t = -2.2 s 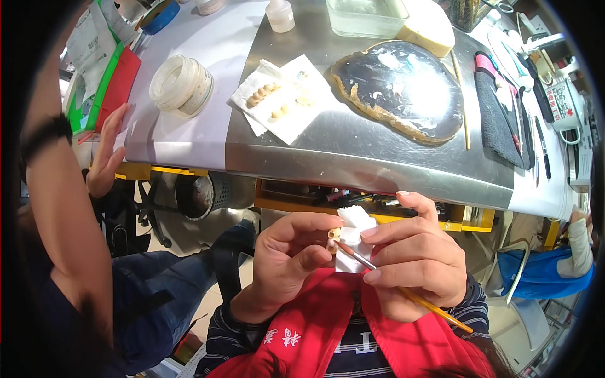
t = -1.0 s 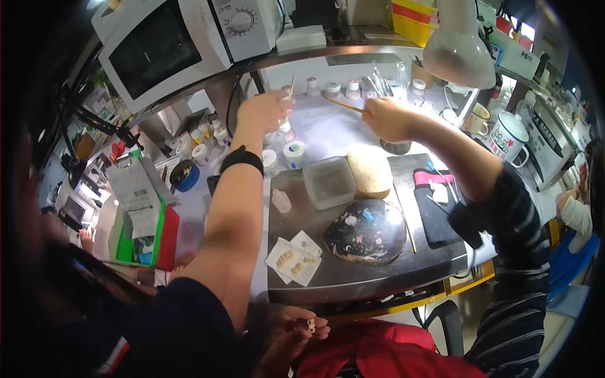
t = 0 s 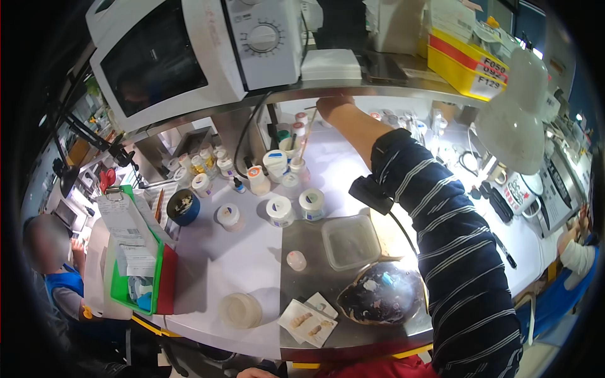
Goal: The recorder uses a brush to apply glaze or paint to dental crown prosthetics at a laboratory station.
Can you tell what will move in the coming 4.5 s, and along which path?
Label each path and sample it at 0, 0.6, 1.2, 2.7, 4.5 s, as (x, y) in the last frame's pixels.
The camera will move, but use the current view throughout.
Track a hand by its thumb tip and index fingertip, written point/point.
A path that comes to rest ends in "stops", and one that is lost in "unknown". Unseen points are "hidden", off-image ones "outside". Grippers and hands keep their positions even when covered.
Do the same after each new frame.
orange-handled brush: (311, 108) hidden hidden (384, 189) (354, 107)
left hand: outside (271, 370)/(262, 369) (265, 373)/(260, 369) (172, 211)/(191, 195) outside
right hand: (326, 108)/(326, 105) (303, 101)/(302, 97) (309, 94)/(308, 89) (440, 226)/(430, 212) (375, 121)/(370, 114)

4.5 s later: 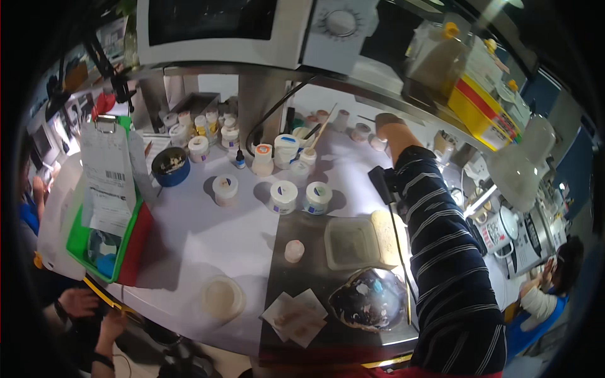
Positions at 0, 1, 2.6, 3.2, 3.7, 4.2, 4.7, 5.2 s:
small dental crown bridge: hidden hidden outside outside outside outside outside (268, 366)
orange-handled brush: (368, 119) (352, 122) outside outside outside outside outside (497, 278)
crumpled white tissue: hidden hidden hidden outside outside outside outside (468, 276)
small pink jar with white lid: (379, 141) (363, 159) hidden hidden hidden hidden hidden (410, 166)
left hand: outside outside outside outside outside outside outside (265, 373)/(262, 361)
right hand: (384, 137)/(380, 130) (358, 145)/(372, 149) outside outside outside outside outside (469, 292)/(500, 265)

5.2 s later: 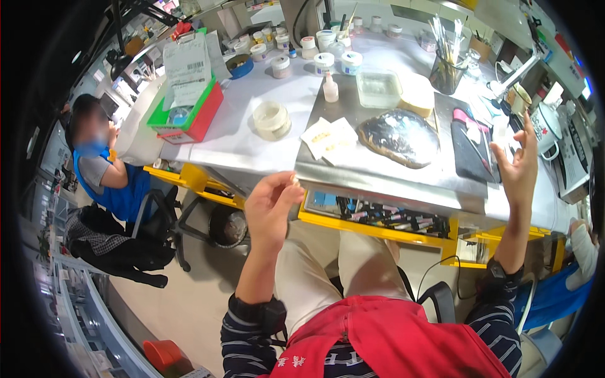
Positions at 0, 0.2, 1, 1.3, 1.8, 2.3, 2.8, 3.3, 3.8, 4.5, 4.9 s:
small dental crown bridge: (296, 180) (310, 147) hidden hidden hidden hidden hidden hidden hidden hidden hidden
orange-handled brush: (527, 128) (524, 133) (516, 145) (504, 131) (482, 118) (468, 102) hidden hidden hidden hidden hidden
crumpled white tissue: (504, 142) (473, 133) (473, 133) (473, 133) (473, 133) (473, 133) (473, 133) (473, 133) (473, 133) (473, 133) hidden
wide translucent plastic jar: (271, 120) (271, 120) (271, 120) (271, 120) (271, 120) (271, 120) (271, 120) (271, 120) (288, 117) (256, 80) hidden
green tray nested in red tray with paperwork: (185, 99) (185, 99) (185, 99) (185, 99) (185, 99) (185, 99) (185, 99) (185, 99) (196, 102) (198, 98) (160, 99)
left hand: (291, 186)/(292, 173) (312, 155)/(304, 143) (306, 150)/(302, 136) (300, 153)/(293, 134) (250, 202)/(256, 191) (176, 180)/(186, 171) (145, 151)/(160, 152) (158, 151)/(172, 151) (176, 142)/(186, 145) (179, 137)/(188, 136) (137, 152)/(151, 147)
right hand: (500, 142)/(524, 111) (500, 150)/(520, 120) (495, 172)/(510, 141) (506, 162)/(502, 143) (489, 144)/(489, 125) (460, 150)/(454, 130) (251, 161)/(253, 150) (202, 123)/(232, 124) (268, 141)/(285, 105) (222, 122)/(234, 116) (181, 109)/(191, 82)

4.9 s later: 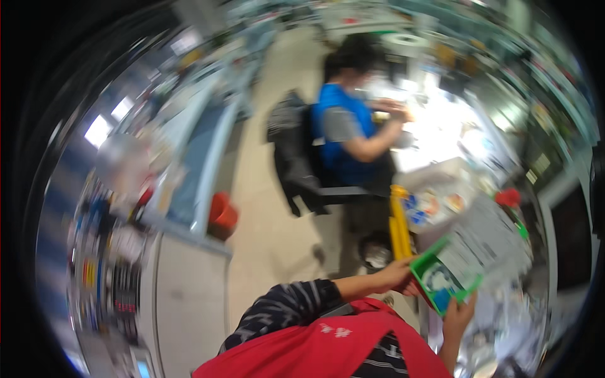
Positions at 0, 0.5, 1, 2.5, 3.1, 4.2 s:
green tray nested in red tray with paperwork: (460, 260) (256, 222) (162, 265) (138, 282) (131, 278) (137, 280)
white tray with paperwork: hidden (121, 249) (121, 249) (125, 248) (124, 240) (120, 275)
left hand: (419, 264)/(425, 263) (244, 252)/(249, 236) (190, 300)/(191, 293) (149, 296)/(157, 294) (145, 289)/(153, 293) (148, 291)/(148, 290)
right hand: (454, 299)/(474, 283) (302, 244)/(306, 220) (191, 262)/(188, 250) (141, 239)/(139, 234) (135, 225)/(134, 222) (132, 248)/(137, 249)

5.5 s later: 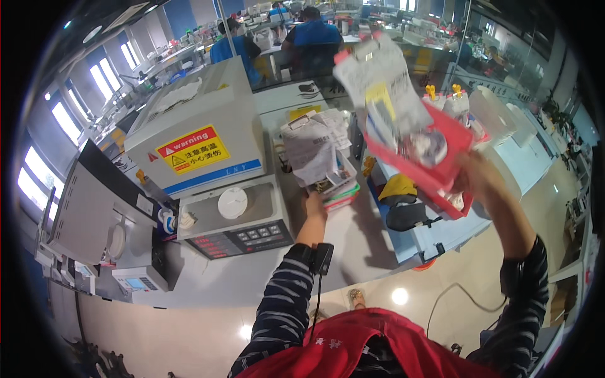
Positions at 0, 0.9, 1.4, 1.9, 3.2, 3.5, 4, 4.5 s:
green tray nested in red tray with paperwork: (340, 196) (319, 179) stops
white tray with paperwork: (320, 163) (315, 144) stops
red tray with dental models and paperwork: (413, 132) (211, 327) (172, 358) (163, 355) (169, 294) (169, 249) (181, 212) (181, 207)
purple tray stack with yellow clip: (167, 222) (167, 222) (167, 222) (175, 214) (335, 257) (341, 221) stops
left hand: (316, 192)/(309, 185) (237, 344)/(237, 333) (197, 375)/(192, 367) (183, 373)/(182, 366) (172, 318)/(175, 305) (165, 268)/(168, 261) (176, 225)/(177, 226) (177, 217)/(174, 217)
right hand: (455, 156)/(447, 155) (240, 322)/(227, 305) (177, 235)/(185, 238) (189, 224)/(188, 222) (361, 270)/(354, 269) (365, 238)/(357, 240) (364, 252)/(365, 252) (351, 293)/(349, 291)

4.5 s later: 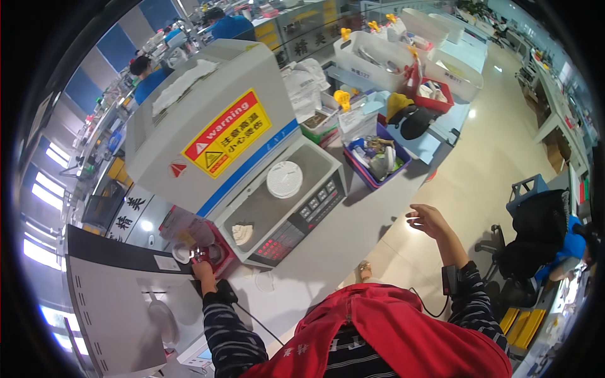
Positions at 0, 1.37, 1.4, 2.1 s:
red tray with dental models and paperwork: (200, 246) (207, 260) stops
purple tray stack with yellow clip: (374, 154) (385, 180) (384, 183) (393, 252)
left hand: (201, 259)/(197, 262) (376, 213)/(368, 209) (379, 216)/(367, 212) (403, 281)/(376, 271)
right hand: (416, 206)/(411, 208) (414, 179)/(406, 166) (415, 182)/(406, 168) (329, 109)/(326, 112)

